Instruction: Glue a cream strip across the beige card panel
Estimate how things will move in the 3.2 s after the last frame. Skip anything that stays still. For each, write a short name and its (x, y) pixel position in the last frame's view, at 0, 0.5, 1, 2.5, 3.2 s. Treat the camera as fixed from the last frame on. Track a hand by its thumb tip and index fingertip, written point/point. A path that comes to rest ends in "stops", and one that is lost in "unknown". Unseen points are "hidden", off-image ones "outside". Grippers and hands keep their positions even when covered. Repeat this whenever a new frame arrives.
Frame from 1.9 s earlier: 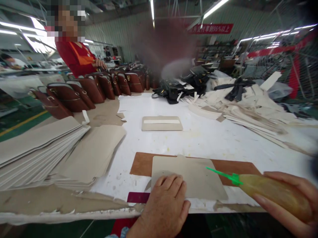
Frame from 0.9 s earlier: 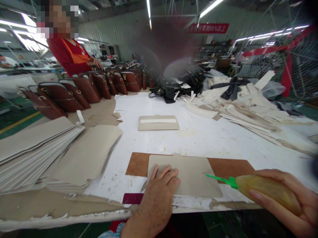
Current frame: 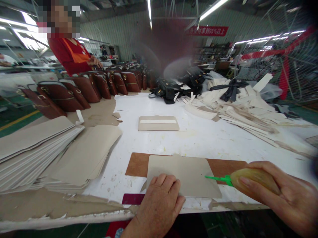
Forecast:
amber glue bottle with green nozzle: (251, 182) (240, 178) (246, 177) (210, 174) (183, 173)
left hand: (180, 198)/(181, 187) (181, 198)/(181, 187) (181, 198)/(181, 188) (143, 184)/(148, 180) (155, 192)/(154, 184)
right hand: (239, 173)/(244, 173) (229, 177)/(232, 170) (233, 173)/(238, 173) (200, 171)/(204, 165) (176, 171)/(180, 166)

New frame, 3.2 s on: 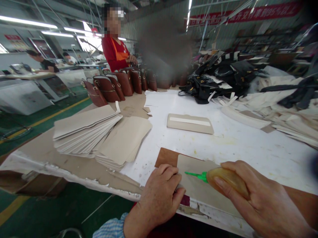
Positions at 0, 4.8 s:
right hand: (218, 177)/(219, 173) (250, 104)/(254, 110)

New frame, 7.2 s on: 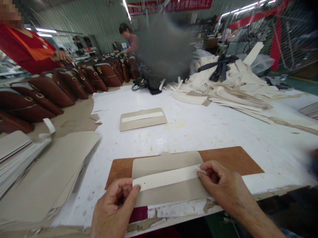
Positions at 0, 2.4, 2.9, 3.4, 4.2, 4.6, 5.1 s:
left hand: (138, 185)/(135, 188) (136, 179)/(137, 187) (137, 180)/(137, 182) (136, 182)/(147, 182) (134, 184)/(145, 179) (136, 182)/(145, 178) (157, 212)/(152, 181)

